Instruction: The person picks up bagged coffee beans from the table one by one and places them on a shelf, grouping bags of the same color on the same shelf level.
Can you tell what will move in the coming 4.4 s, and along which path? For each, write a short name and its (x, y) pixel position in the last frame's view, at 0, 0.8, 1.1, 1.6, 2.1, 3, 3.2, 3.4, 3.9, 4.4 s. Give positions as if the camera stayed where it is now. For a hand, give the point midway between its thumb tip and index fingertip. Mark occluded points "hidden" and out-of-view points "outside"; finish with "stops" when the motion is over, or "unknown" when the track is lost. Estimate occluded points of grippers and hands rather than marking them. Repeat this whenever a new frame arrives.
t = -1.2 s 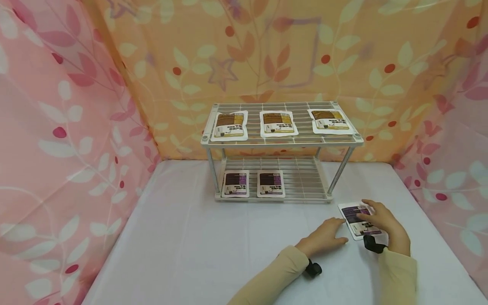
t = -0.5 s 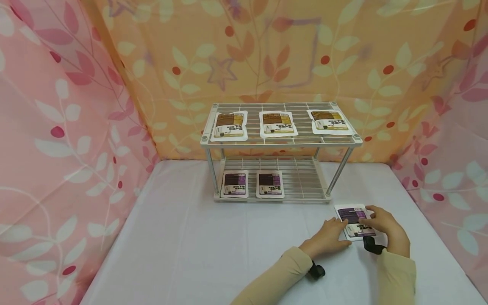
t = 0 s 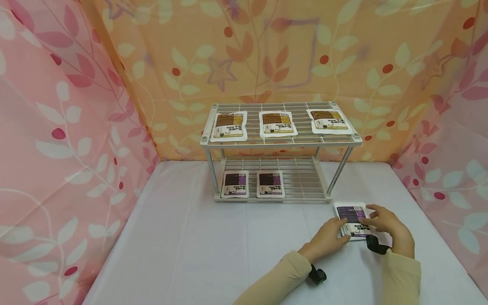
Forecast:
purple and white coffee bean bag: (353, 220) (342, 217) (337, 215) (328, 212) (320, 210) (310, 195) (309, 192) (308, 188) (306, 184) (305, 183)
left hand: (349, 228) (335, 224) (330, 224) (320, 222) (310, 219) (300, 205) (300, 202) (300, 199) (303, 194) (303, 193)
right hand: (365, 215) (355, 216) (349, 214) (340, 214) (334, 212) (324, 202) (323, 199) (322, 196) (319, 192) (314, 192)

